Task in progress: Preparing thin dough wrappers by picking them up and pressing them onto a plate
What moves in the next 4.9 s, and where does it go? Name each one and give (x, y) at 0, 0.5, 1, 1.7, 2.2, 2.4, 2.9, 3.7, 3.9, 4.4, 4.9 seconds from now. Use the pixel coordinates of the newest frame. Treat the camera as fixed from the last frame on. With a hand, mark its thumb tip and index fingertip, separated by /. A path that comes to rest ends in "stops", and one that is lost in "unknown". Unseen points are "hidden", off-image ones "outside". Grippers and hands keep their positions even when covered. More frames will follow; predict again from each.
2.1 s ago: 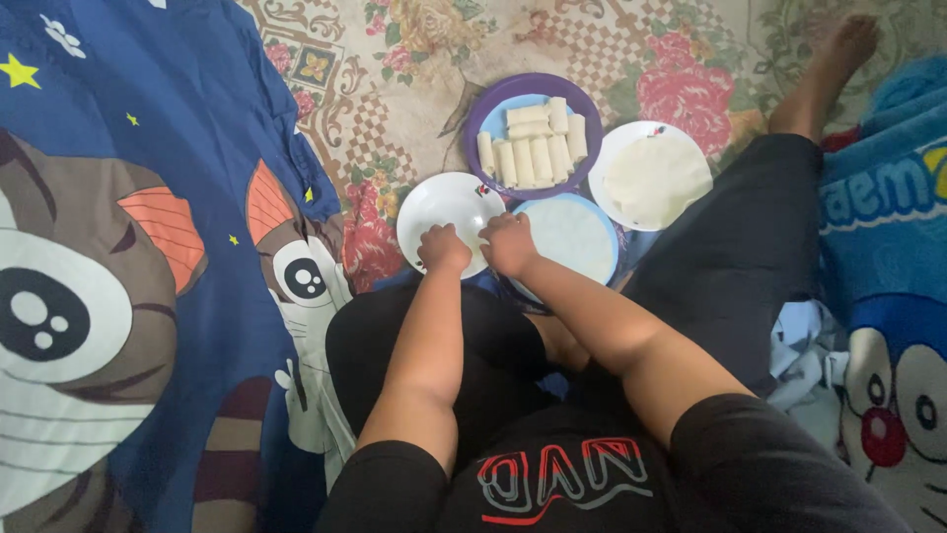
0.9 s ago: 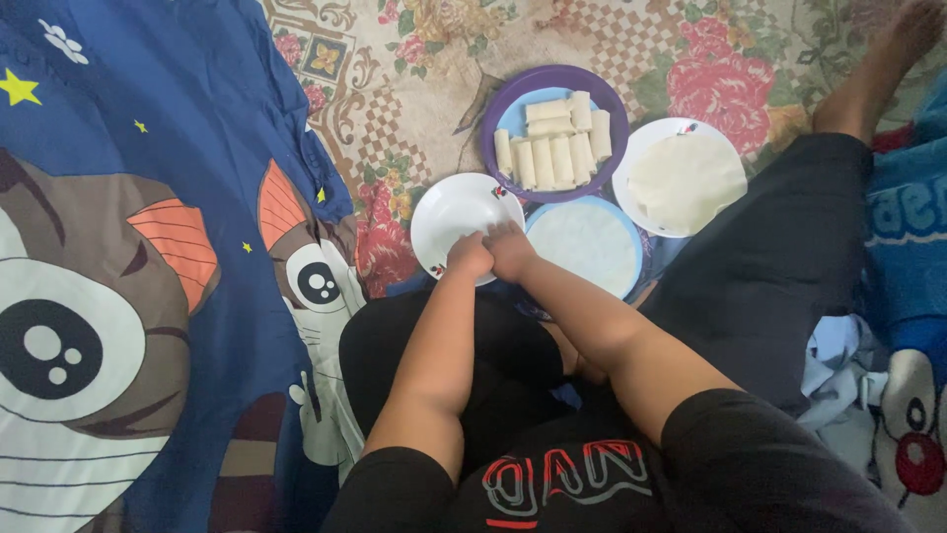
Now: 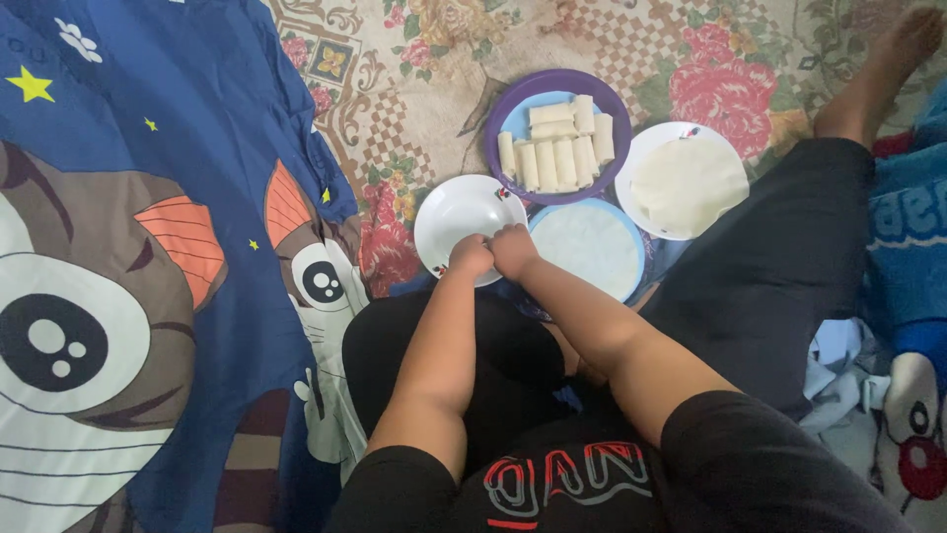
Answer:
small pale piece of dough: hidden (486, 235) (536, 257) (566, 292) (563, 284) (563, 289) (564, 291) (565, 285) (563, 283) (563, 289) (563, 292)
left hand: (488, 251)/(487, 240) (484, 239)/(487, 229) (534, 268)/(534, 250) (561, 285)/(566, 275) (557, 291)/(556, 278) (555, 290)/(553, 287) (554, 289)/(556, 286) (555, 282)/(560, 268) (557, 293)/(556, 272) (552, 288)/(552, 291) (555, 291)/(555, 290)
right hand: (493, 248)/(496, 251) (483, 238)/(482, 238) (530, 262)/(528, 253) (569, 286)/(566, 275) (565, 285)/(565, 278) (565, 285)/(568, 287) (564, 287)/(571, 290) (572, 282)/(566, 272) (572, 280)/(565, 273) (567, 287)/(562, 278) (567, 287)/(565, 282)

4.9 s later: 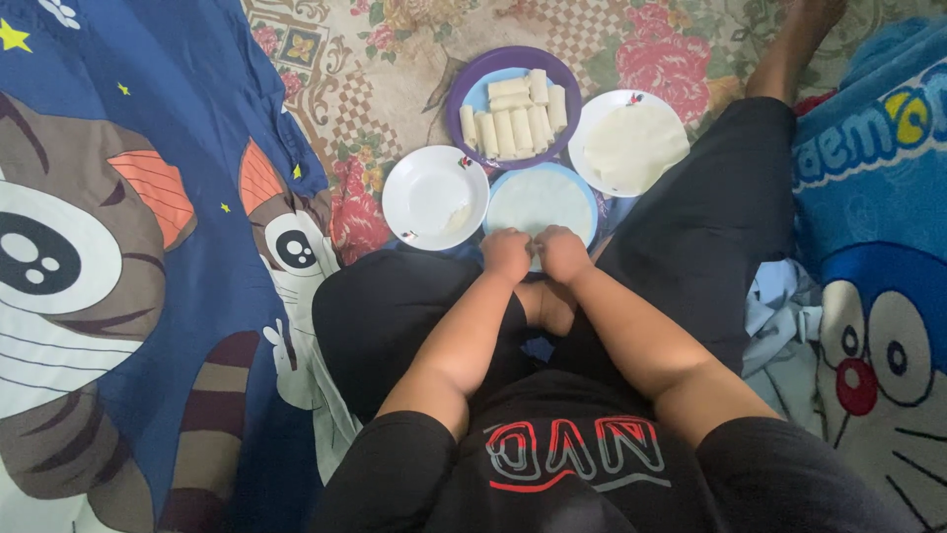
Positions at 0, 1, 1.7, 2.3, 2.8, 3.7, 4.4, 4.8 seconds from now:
left hand: (526, 249)/(526, 248) (521, 246)/(524, 247) (522, 242)/(526, 243) (520, 246)/(518, 233) (519, 243)/(522, 234) (522, 235)/(527, 227) (526, 243)/(525, 235) (532, 231)/(522, 240)

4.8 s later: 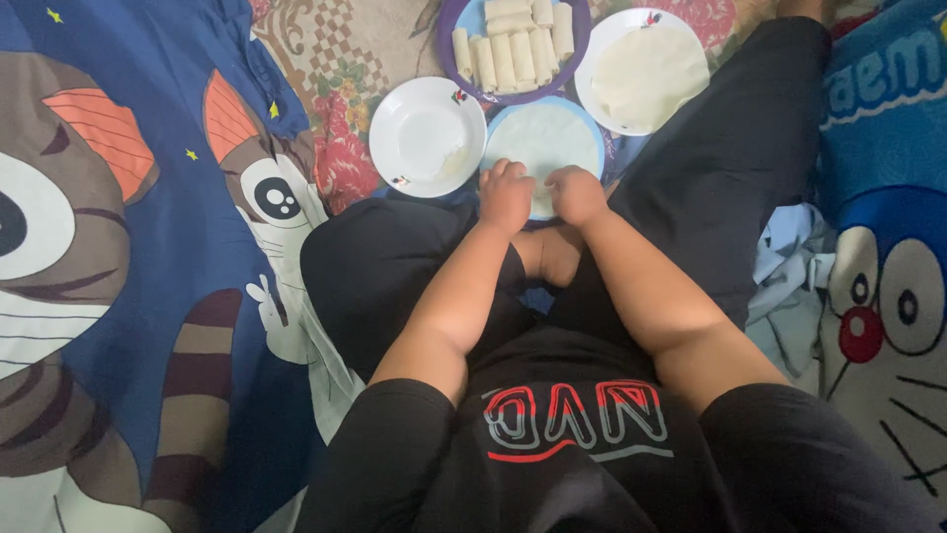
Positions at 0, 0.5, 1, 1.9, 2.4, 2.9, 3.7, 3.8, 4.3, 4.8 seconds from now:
left hand: (536, 182)/(524, 192) (536, 186)/(529, 190) (419, 155)/(416, 150) (445, 156)/(436, 159) (445, 158)/(449, 140) (445, 165)/(444, 131) (445, 151)/(441, 134) (450, 151)/(446, 134) (539, 181)/(537, 165) (526, 183)/(530, 176)
right hand: (553, 184)/(547, 179) (552, 190)/(548, 184) (524, 173)/(524, 172) (449, 163)/(445, 152) (454, 158)/(455, 160) (454, 155)/(456, 159) (436, 142)/(433, 136) (437, 146)/(431, 138) (529, 169)/(528, 164) (536, 185)/(530, 180)

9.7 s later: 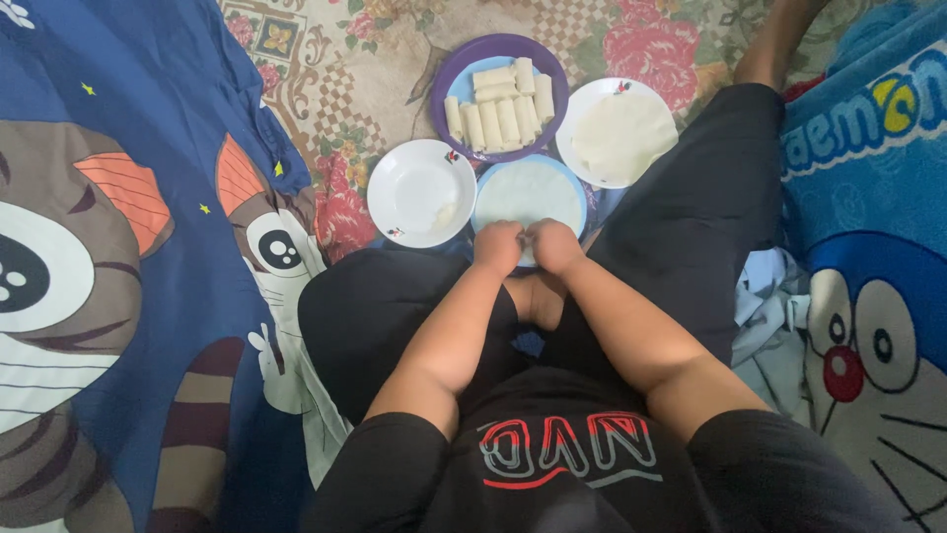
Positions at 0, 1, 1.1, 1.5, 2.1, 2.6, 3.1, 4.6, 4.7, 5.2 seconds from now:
left hand: (516, 240)/(518, 239) (518, 236)/(520, 229) (519, 237)/(518, 222) (512, 224)/(519, 225) (480, 217)/(481, 212) (520, 248)/(520, 240) (510, 243)/(511, 244) (518, 243)/(522, 242) (515, 239)/(521, 237) (457, 207)/(433, 201)
right hand: (530, 237)/(526, 232) (538, 231)/(532, 224) (538, 231)/(534, 225) (535, 231)/(529, 225) (576, 213)/(573, 206) (533, 247)/(535, 238) (545, 246)/(546, 248) (542, 239)/(532, 231) (540, 241)/(534, 235) (504, 229)/(502, 224)

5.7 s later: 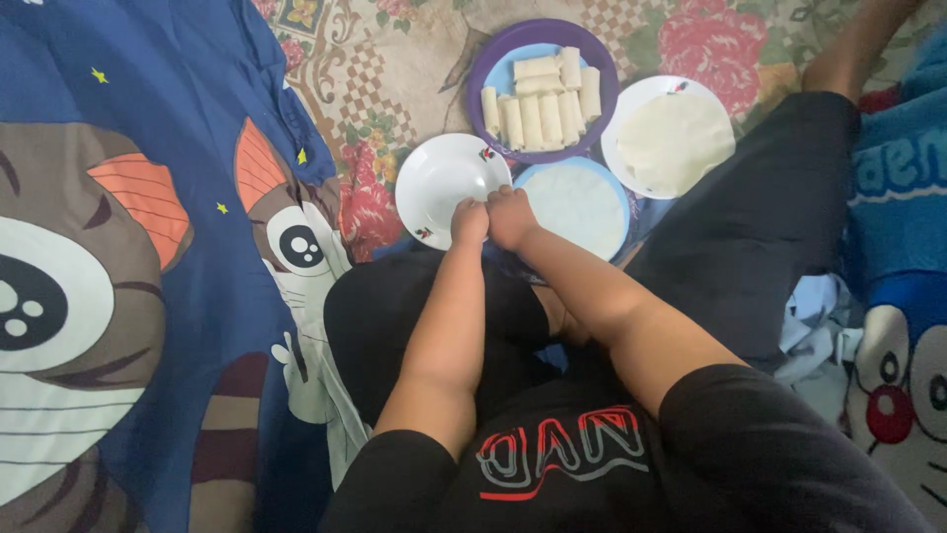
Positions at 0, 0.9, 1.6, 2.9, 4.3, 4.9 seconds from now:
left hand: (483, 203)/(483, 199) (418, 176)/(436, 179) (484, 217)/(458, 196) (469, 171)/(450, 151) (483, 188)/(475, 168) (480, 175)/(469, 154)
right hand: (487, 217)/(489, 211) (484, 179)/(487, 180) (576, 235)/(575, 233) (568, 235)/(573, 231) stops

